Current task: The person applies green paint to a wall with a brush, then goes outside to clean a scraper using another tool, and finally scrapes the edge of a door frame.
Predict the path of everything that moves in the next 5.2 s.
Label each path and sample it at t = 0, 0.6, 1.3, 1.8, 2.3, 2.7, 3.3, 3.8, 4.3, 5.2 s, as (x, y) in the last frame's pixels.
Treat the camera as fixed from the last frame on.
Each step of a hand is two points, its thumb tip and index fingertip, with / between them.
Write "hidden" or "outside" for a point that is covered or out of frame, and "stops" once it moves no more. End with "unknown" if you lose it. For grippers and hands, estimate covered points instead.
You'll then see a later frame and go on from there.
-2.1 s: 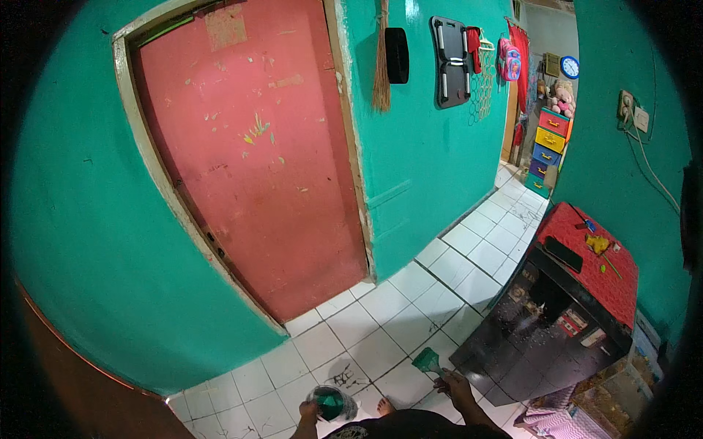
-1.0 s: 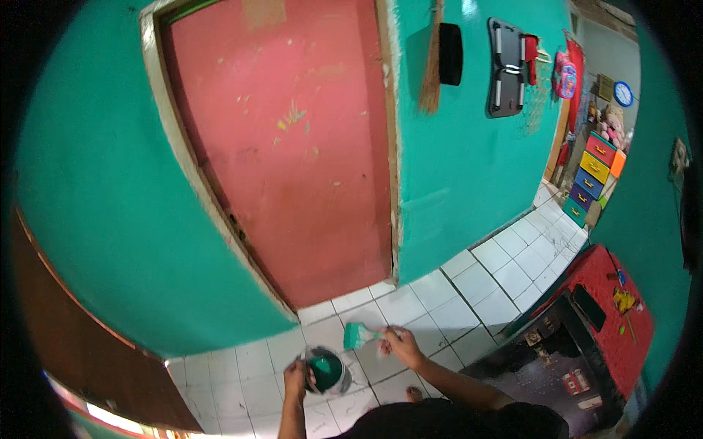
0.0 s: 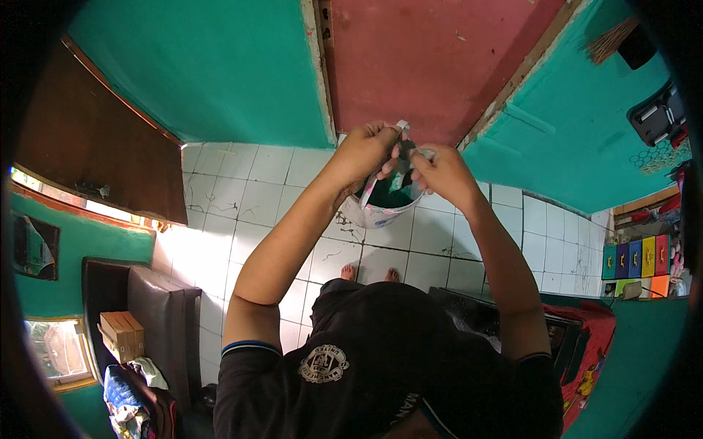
small bucket of green paint: (387, 198) (388, 196) (377, 191) (369, 190) (354, 189) (357, 188) (386, 186) (428, 165) (452, 142) hidden
paintbrush with green bristles: (402, 171) hidden hidden (414, 189) (404, 191) (411, 196) (415, 191) (442, 174) (555, 108) hidden
left hand: (399, 130)/(406, 138) (402, 141)/(410, 149) (407, 166)/(410, 172) (400, 167)/(404, 174) (387, 164)/(393, 170) (387, 169)/(391, 176) (394, 148)/(397, 160) (421, 112)/(431, 135) (428, 92)/(435, 111) (365, 116)/(374, 128)
right hand: (413, 156)/(414, 162) (377, 193)/(375, 165) (416, 183)/(417, 184) (414, 186)/(416, 189) (412, 179)/(409, 184) (424, 187)/(415, 191) (447, 197)/(432, 197) (471, 186)/(459, 185) (579, 137)/(570, 130) unknown

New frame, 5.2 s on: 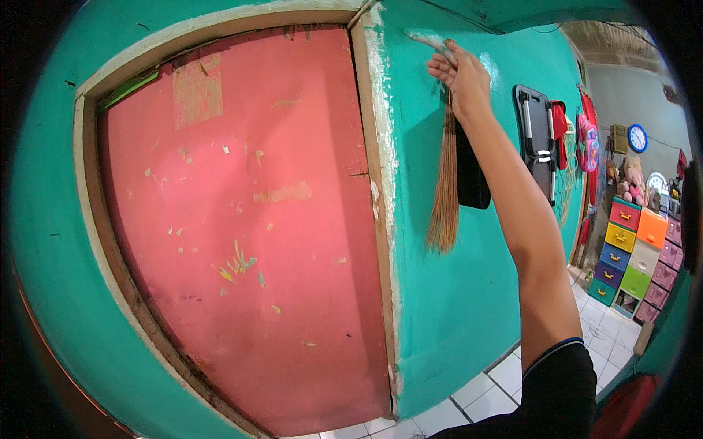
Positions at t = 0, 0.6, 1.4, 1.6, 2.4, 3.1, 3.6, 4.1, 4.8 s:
paintbrush with green bristles: (428, 43) (407, 10) (396, 8) (397, 14) (400, 8) (400, 12) (398, 14) (399, 24) (406, 42)
right hand: (458, 50)/(446, 45) (424, 11)/(420, 12) (413, 5)/(406, 6) (419, 7)/(412, 11) (419, 2)/(415, 4) (419, 1)/(414, 10) (413, 7)/(412, 12) (413, 17)/(412, 21) (420, 38)/(417, 41)

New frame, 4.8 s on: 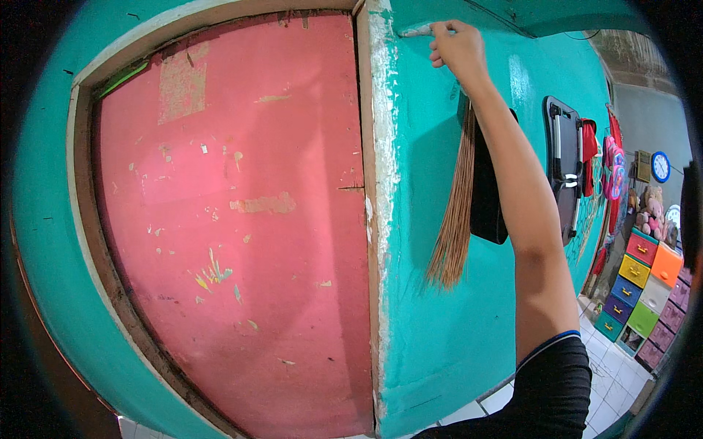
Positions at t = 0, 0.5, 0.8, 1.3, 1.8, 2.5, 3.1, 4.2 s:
paintbrush with green bristles: (417, 31) (420, 52) (420, 64) (428, 99) (430, 134) (429, 79) (429, 139) (425, 210)
right hand: (434, 26)/(431, 31) (439, 50)/(435, 55) (439, 67)/(434, 68) (450, 108)/(443, 105) (450, 149)/(440, 145) (447, 89)/(446, 81) (443, 155)/(445, 142) (440, 231)/(440, 215)

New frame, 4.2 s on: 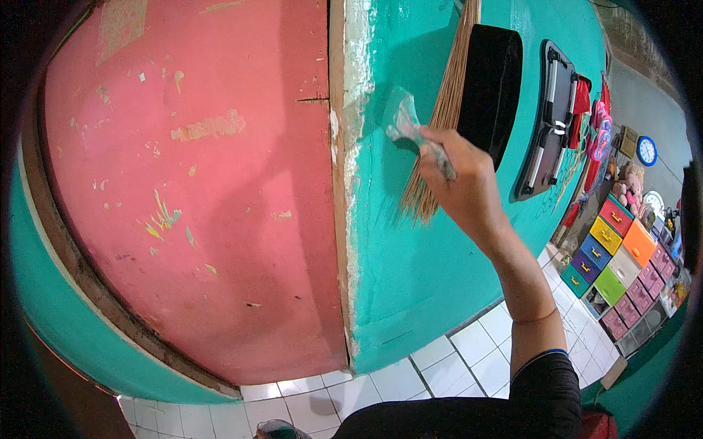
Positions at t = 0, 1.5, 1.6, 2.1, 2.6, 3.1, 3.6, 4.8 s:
small bucket of green paint: (280, 431) outside outside (291, 431) (291, 435) outside outside outside
paintbrush with green bristles: (410, 126) (396, 226) (394, 242) (383, 303) (379, 334) (385, 350) (375, 335) (397, 325)
right hand: (427, 153)/(427, 134) (408, 258)/(407, 240) (404, 271)/(405, 254) (392, 325)/(391, 311) (386, 349)/(386, 340) (396, 359)/(395, 354) (391, 338)/(388, 337) (410, 324)/(406, 325)

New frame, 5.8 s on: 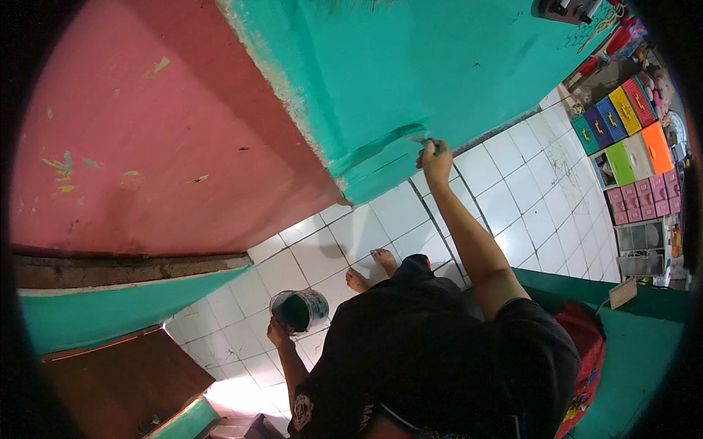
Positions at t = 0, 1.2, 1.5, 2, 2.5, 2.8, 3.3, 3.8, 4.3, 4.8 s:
small bucket of green paint: (299, 311) (299, 312) (301, 308) (299, 308) (295, 305) (296, 307) (287, 328) (273, 332) (265, 344) (297, 376)
paintbrush with green bristles: (421, 137) (408, 142) (359, 173) (453, 127) (456, 138) (461, 162) (436, 192) (424, 218) (399, 235) (310, 264)
left hand: (270, 315)/(279, 319) (271, 314)/(278, 318) (270, 310)/(278, 315) (268, 311)/(275, 314) (267, 307)/(274, 311) (266, 312)/(277, 317) (263, 328)/(271, 331) (271, 313)/(277, 316) (257, 331)/(263, 332) (286, 385)/(290, 382)
right hand: (426, 143)/(424, 144) (413, 150)/(412, 151) (374, 181)/(370, 178) (461, 133)/(458, 134) (464, 146)/(460, 145) (466, 168)/(463, 168) (445, 194)/(440, 194) (434, 221)/(429, 219) (413, 237)/(405, 238) (326, 262)/(325, 261)

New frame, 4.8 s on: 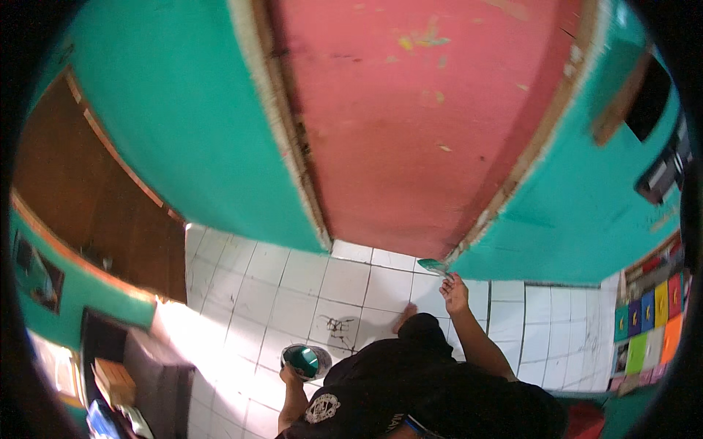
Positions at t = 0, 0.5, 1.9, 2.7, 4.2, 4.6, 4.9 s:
small bucket of green paint: (305, 362) (300, 417) (239, 421) (281, 425) (283, 385) (288, 357) (290, 351)
paintbrush with green bristles: (437, 268) (335, 278) (211, 290) (136, 375) (166, 399) (170, 403) (172, 405)
left hand: (286, 361)/(292, 363) (282, 422)/(288, 421) (231, 428)/(238, 426) (283, 434)/(292, 430) (300, 393)/(297, 387) (300, 370)/(300, 362) (305, 363)/(305, 354)
right hand: (454, 273)/(448, 274) (352, 270)/(351, 274) (212, 276)/(217, 282) (130, 360)/(135, 367) (162, 387)/(163, 386) (166, 391)/(167, 390) (167, 393)/(168, 392)

